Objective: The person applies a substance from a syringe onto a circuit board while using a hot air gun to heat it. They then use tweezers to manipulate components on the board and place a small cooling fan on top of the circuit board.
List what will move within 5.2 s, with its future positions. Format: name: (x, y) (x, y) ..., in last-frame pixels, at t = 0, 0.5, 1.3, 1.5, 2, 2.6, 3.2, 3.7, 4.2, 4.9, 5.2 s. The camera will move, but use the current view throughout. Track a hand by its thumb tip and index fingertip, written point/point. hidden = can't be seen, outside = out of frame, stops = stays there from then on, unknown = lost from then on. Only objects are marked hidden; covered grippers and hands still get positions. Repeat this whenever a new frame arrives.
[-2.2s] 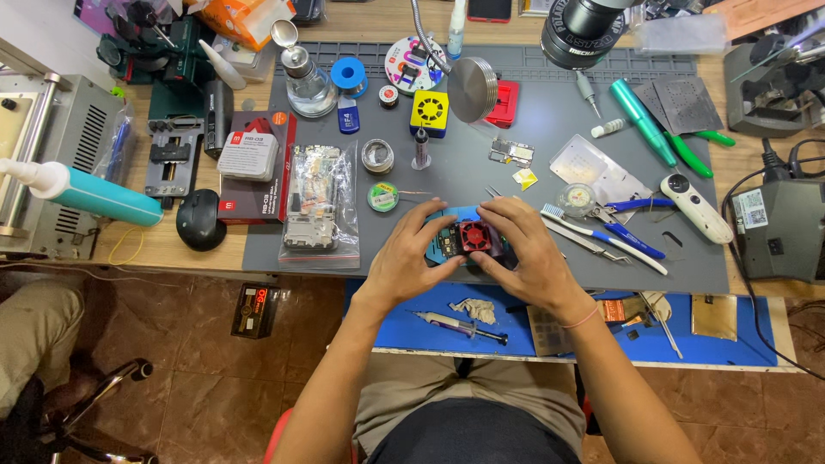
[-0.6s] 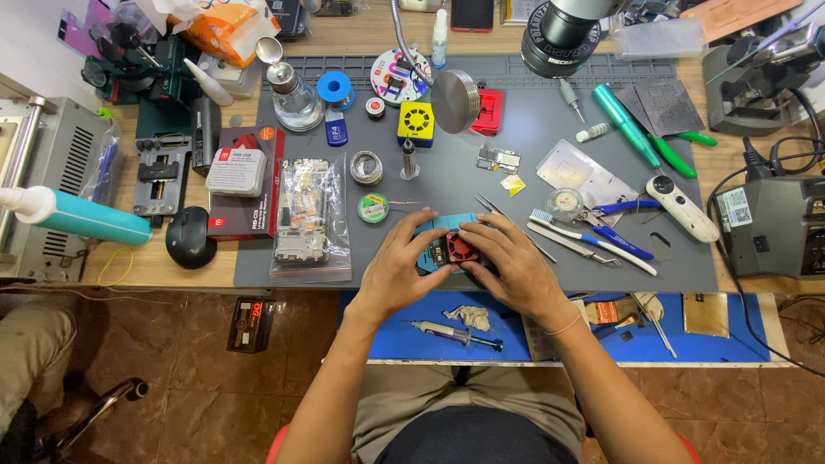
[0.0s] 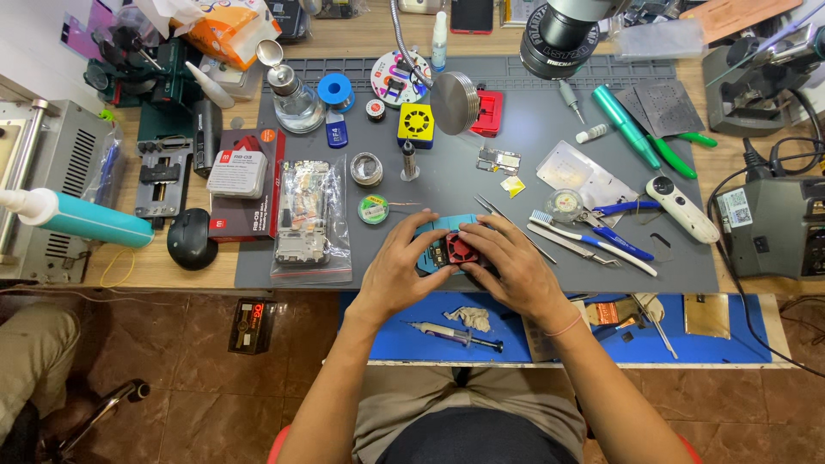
small red cooling fan with purple battery: (463, 249) (463, 249) (469, 248) (470, 247) (486, 243) (494, 242) (517, 251) (607, 232) (574, 215) stops
small black circuit board: (438, 254) (438, 254) (438, 254) (438, 254) (438, 254) (438, 254) (438, 254) (457, 247) (442, 226) (457, 225) (452, 224)
white handheld magnifier lamp: (682, 210) (682, 210) (682, 210) (682, 210) (682, 210) (682, 210) (682, 210) (682, 210) (693, 190) (515, 246) (496, 248)
left hand: (450, 268)/(448, 231) (451, 268)/(448, 232) (449, 267)/(446, 235) (449, 268)/(446, 235) (449, 268)/(447, 232) (451, 266)/(451, 231) (468, 266)/(470, 227) (450, 258)/(439, 235) (439, 235)/(434, 221) (446, 228)/(449, 202) (448, 230)/(453, 204)
right hand: (464, 263)/(459, 234) (464, 263)/(459, 233) (466, 260)/(483, 217) (463, 261)/(480, 217) (469, 254)/(487, 221) (467, 258)/(492, 225) (478, 264)/(504, 209) (561, 227)/(579, 201) (676, 203)/(702, 180) (495, 263)/(521, 225) (481, 262)/(494, 229)

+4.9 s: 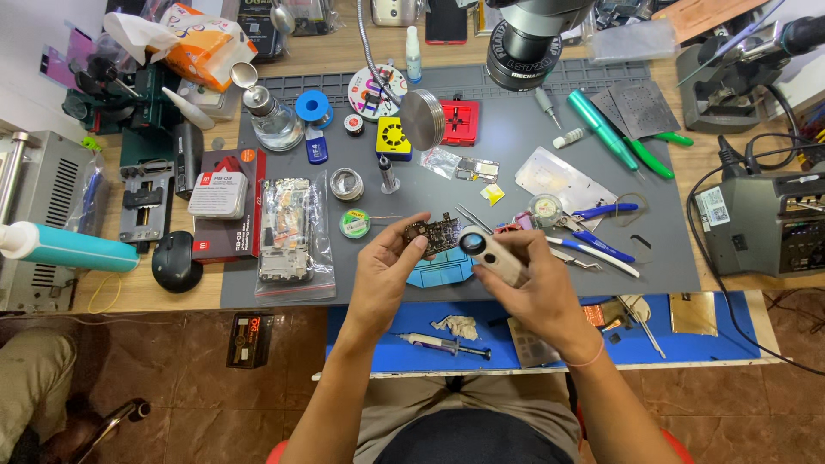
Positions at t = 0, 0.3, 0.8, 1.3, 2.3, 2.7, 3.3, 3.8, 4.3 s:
small black circuit board: (434, 236) (429, 236) (424, 238) (424, 240) (424, 240) (425, 239) (418, 239) (412, 239) (420, 244)
white handheld magnifier lamp: (492, 255) (471, 258) (467, 262) (467, 264) (469, 265) (524, 234) (584, 237) (555, 227) (520, 231)
left hand: (423, 240)/(426, 213) (425, 242)/(429, 215) (426, 245)/(430, 216) (428, 247)/(431, 217) (428, 248)/(432, 218) (415, 241)/(416, 218) (417, 238)/(412, 218) (403, 241)/(403, 223) (413, 248)/(412, 226)
right hand: (474, 272)/(497, 234) (458, 273)/(468, 240) (456, 273)/(466, 240) (455, 275)/(467, 241) (457, 275)/(469, 242) (504, 243)/(529, 217) (565, 238)/(593, 220) (547, 222)/(553, 212) (524, 234)/(525, 215)

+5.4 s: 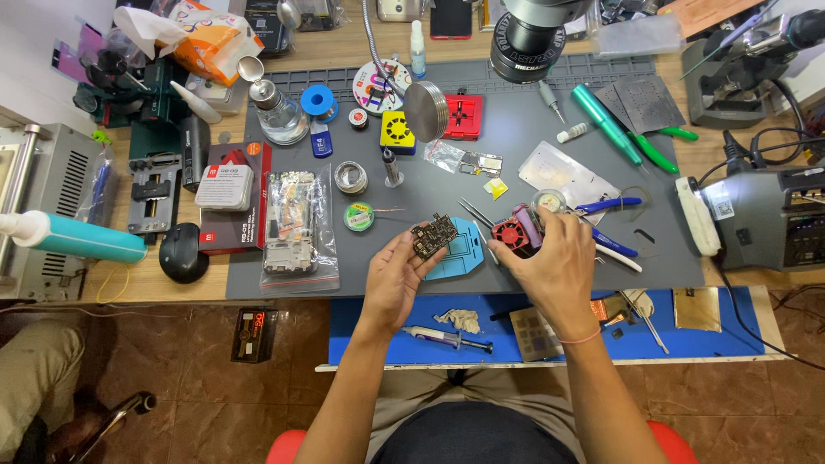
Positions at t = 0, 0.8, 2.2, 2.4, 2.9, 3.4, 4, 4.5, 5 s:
small red cooling fan with purple battery: (518, 231) (445, 231) (456, 230) (453, 228) (454, 226) (446, 226) (424, 251) (408, 261) (415, 249)
small black circuit board: (434, 236) (426, 245) (418, 236) stops
white handheld magnifier lamp: (697, 217) (697, 217) (641, 208) (637, 202) (667, 205) (696, 220) stops
left hand: (409, 235)/(426, 222) (415, 235)/(431, 225) (431, 239)/(425, 228) stops
right hand: (493, 246)/(540, 210) (439, 247)/(471, 192) (651, 207)/(644, 190) (631, 201)/(621, 195) (665, 204)/(672, 192) (567, 217)/(586, 193) (428, 265)/(447, 203) stops

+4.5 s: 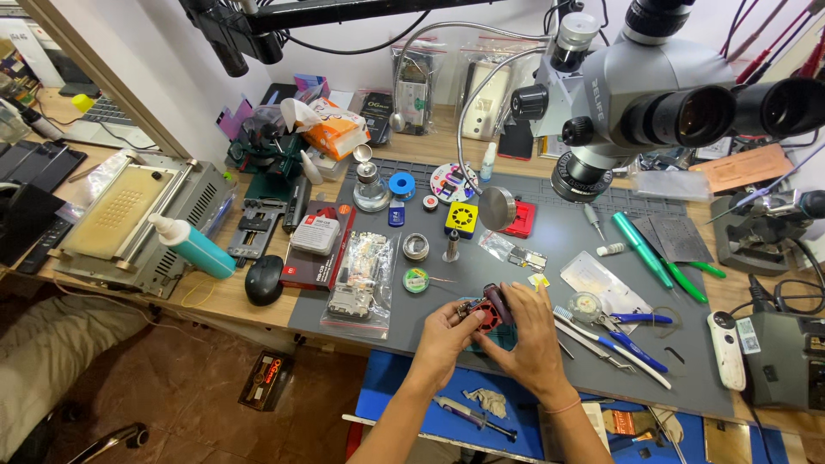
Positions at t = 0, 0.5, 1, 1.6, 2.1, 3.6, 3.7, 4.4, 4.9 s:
small red cooling fan with purple battery: (491, 309) (492, 308) (491, 307) (496, 306) (529, 300) (479, 322) (480, 322) (480, 322) (496, 317)
small black circuit board: (467, 309) (468, 310) (466, 310) (476, 308) (487, 309) (458, 332) stops
left hand: (483, 313)/(481, 304) (483, 315)/(481, 303) (487, 313)/(482, 302) (481, 308)/(484, 299) (476, 310)/(484, 299) (438, 277)/(499, 264) stops
right hand: (477, 332)/(501, 286) (478, 332)/(502, 286) (475, 332)/(502, 283) (477, 331)/(506, 283) (518, 313)/(539, 280) (462, 347)/(496, 296) (463, 346)/(495, 296) (460, 345)/(494, 297) (481, 341)/(514, 295)

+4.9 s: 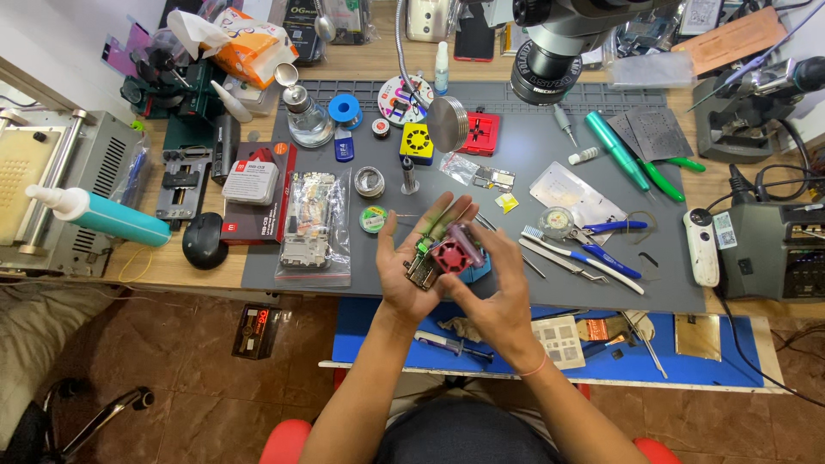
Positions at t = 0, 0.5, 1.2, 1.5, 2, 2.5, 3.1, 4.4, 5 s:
small red cooling fan with purple battery: (455, 251) (494, 243) (491, 231) (474, 237) (472, 237) (471, 238) (471, 239) (465, 244) (476, 245)
small black circuit board: (423, 268) (434, 245) (453, 248) (448, 251) (445, 241) (449, 234) (448, 239) (437, 250) (447, 249)
left hand: (387, 216)/(450, 194) (422, 231)/(434, 205) (436, 231)/(463, 216) (440, 234)/(461, 215) (460, 247)/(454, 221) (444, 244)/(453, 224) (453, 249)/(454, 227) (447, 258)/(446, 237) (454, 261)/(449, 238)
right hand: (441, 280)/(473, 225) (501, 257)/(505, 219) (473, 256)/(516, 204) (456, 262)/(500, 207) (453, 262)/(493, 207) (453, 262)/(493, 209) (453, 262)/(491, 208) (448, 271)/(487, 217) (460, 265)/(493, 227)

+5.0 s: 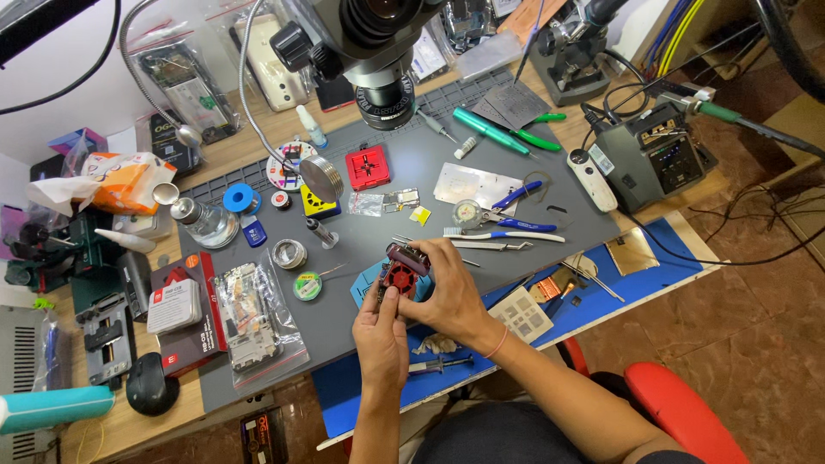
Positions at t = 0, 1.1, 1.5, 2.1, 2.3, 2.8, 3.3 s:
small red cooling fan with purple battery: (404, 268) (565, 176) (573, 178) stops
small black circuit board: (383, 282) (457, 222) (487, 207) (499, 208) (506, 210) (495, 202) (551, 186)
left hand: (391, 291)/(382, 271) (451, 230)/(449, 213) (481, 221)/(475, 201) (502, 222)/(485, 202) (508, 227)/(490, 210) (471, 224)/(446, 209) (566, 198)/(546, 184)
right hand: (395, 293)/(409, 246) (544, 189)/(553, 180) (514, 195)/(512, 186) (526, 201)/(524, 194) (536, 198)/(529, 191) (579, 176)/(561, 171) (811, 183)/(783, 171)

